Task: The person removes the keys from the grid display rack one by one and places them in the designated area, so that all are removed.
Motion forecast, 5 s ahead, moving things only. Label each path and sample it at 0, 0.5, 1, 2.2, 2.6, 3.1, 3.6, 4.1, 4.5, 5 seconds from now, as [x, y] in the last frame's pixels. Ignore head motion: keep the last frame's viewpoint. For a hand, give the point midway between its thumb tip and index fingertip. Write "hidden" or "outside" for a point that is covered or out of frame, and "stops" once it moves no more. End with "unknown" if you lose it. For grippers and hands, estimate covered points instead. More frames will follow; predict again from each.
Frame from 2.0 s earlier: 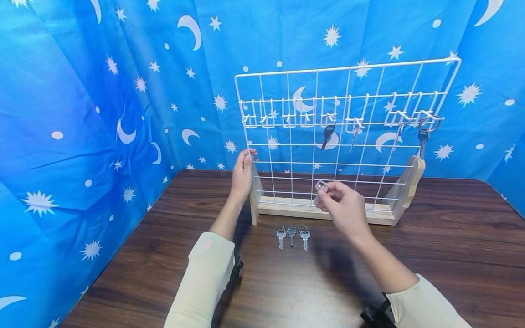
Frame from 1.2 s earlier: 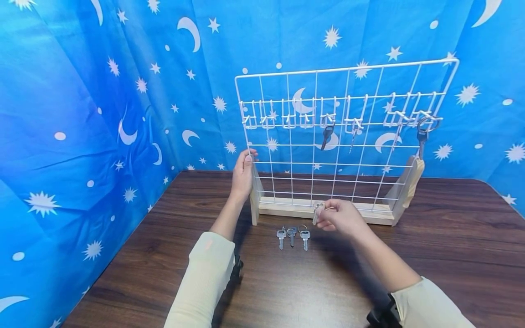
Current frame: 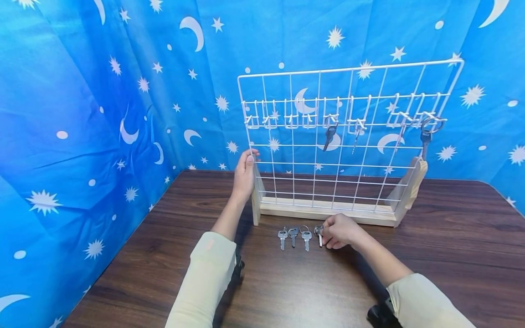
silver key with ring: [330, 137] [330, 137] [330, 137] [330, 137] [330, 137] [329, 138] [333, 141] [334, 141] [336, 137] [341, 132]
right hand: [324, 234] [325, 236] [327, 237] [324, 167] [331, 143] [330, 135] [335, 141] [335, 144] [336, 140] [340, 136]

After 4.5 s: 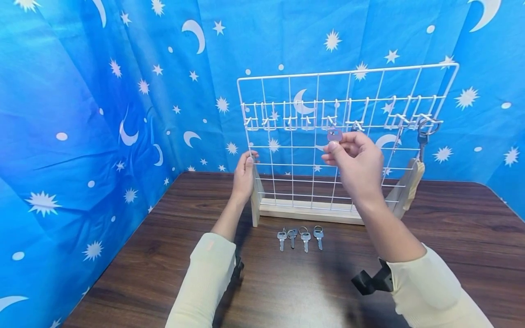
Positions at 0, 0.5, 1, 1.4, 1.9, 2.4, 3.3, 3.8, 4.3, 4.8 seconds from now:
silver key with ring: [335, 138] [339, 134] [348, 142] [348, 154] [345, 172] [345, 185] [337, 211] [338, 220] [335, 230] [332, 236]
right hand: [335, 142] [339, 137] [346, 146] [346, 157] [345, 175] [346, 187] [338, 212] [338, 219] [335, 231] [336, 236]

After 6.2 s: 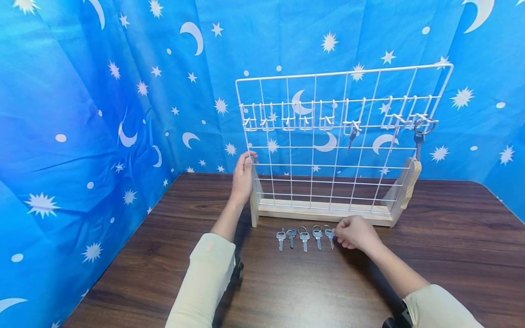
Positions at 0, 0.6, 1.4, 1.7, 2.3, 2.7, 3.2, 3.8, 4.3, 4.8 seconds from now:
silver key with ring: [352, 138] [352, 138] [353, 139] [358, 140] [359, 143] [361, 146] [368, 145] [373, 144] [377, 153] [373, 169]
right hand: [339, 233] [352, 178] [353, 138] [354, 141] [355, 146] [357, 149] [363, 148] [368, 148] [372, 158] [369, 173]

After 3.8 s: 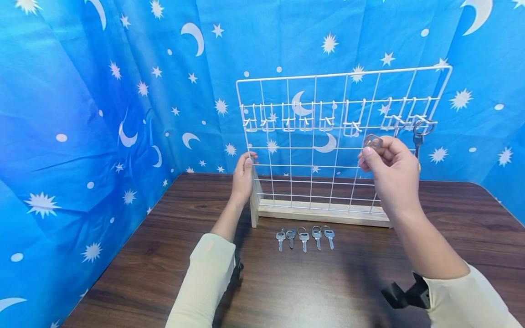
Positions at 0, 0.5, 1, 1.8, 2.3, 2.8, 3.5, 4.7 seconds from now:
silver key with ring: [372, 145] [377, 154] [372, 170] [363, 195] [353, 211] [349, 223] [345, 229] [343, 236]
right hand: [368, 149] [372, 159] [369, 174] [361, 197] [355, 209] [350, 220] [348, 231] [347, 236]

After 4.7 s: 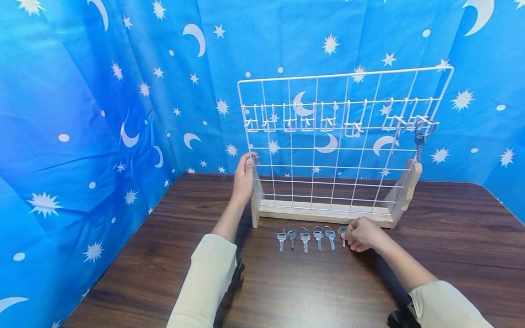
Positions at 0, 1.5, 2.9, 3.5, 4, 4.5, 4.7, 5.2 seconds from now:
silver key with ring: [396, 136] [396, 136] [393, 136] [396, 138] [402, 139] [406, 133] stops
right hand: [349, 237] [353, 217] [394, 135] [400, 139] [404, 139] [410, 134] stops

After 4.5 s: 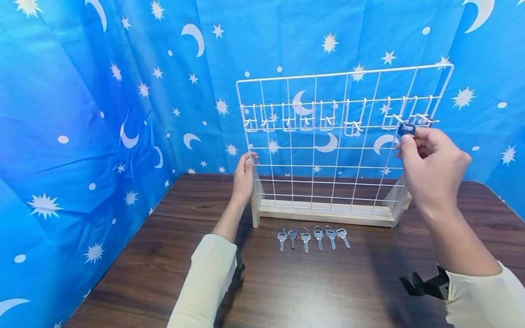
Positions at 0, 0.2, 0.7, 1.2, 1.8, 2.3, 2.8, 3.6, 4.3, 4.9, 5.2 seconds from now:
silver key with ring: [406, 132] [409, 130] [408, 133] [402, 144] [396, 157] [387, 171] [380, 182] [370, 203] [362, 218] [357, 231] [357, 235]
right hand: [410, 133] [412, 131] [410, 133] [403, 145] [396, 157] [388, 172] [382, 182] [374, 202] [364, 218] [361, 233] [360, 237]

